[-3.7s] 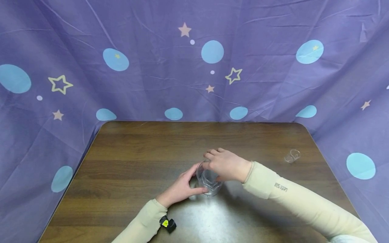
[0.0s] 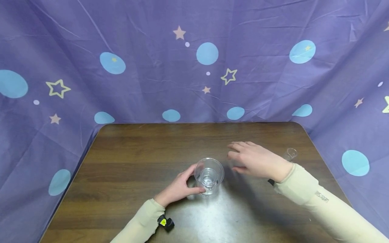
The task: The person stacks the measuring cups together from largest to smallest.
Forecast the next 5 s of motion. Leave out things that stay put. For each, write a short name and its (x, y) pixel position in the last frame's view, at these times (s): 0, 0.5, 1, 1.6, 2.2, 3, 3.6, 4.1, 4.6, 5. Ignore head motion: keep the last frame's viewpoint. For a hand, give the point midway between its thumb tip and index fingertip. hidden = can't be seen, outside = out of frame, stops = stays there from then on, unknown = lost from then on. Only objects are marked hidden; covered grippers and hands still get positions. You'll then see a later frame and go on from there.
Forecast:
right hand: (228, 165) (242, 164) (257, 157) (272, 153) (283, 156) (288, 152) (288, 153) (288, 154) (288, 155) (285, 157)

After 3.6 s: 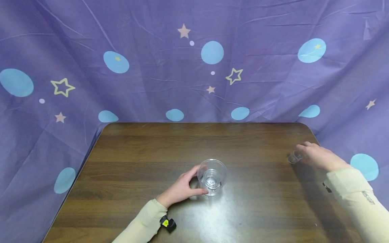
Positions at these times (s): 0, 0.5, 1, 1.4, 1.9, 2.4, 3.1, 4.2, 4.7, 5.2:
small clear measuring cup: (295, 157) (296, 157) (296, 158) (290, 161) (284, 161) (277, 165) (271, 169) (262, 173) (256, 172) (250, 170)
right hand: (294, 155) (294, 156) (294, 158) (291, 159) (285, 161) (277, 165) (274, 170) (263, 171) (258, 170) (252, 168)

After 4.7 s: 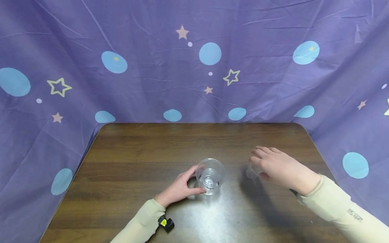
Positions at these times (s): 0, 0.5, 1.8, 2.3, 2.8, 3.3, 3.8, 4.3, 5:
small clear measuring cup: (253, 171) (247, 168) (224, 166) (212, 171) (211, 173) (210, 176) stops
right hand: (255, 169) (250, 167) (226, 163) (214, 166) (210, 169) (206, 173) stops

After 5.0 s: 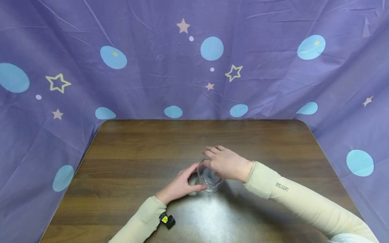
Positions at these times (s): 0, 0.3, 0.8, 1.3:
right hand: (206, 169) (208, 169) (218, 167) (224, 160)

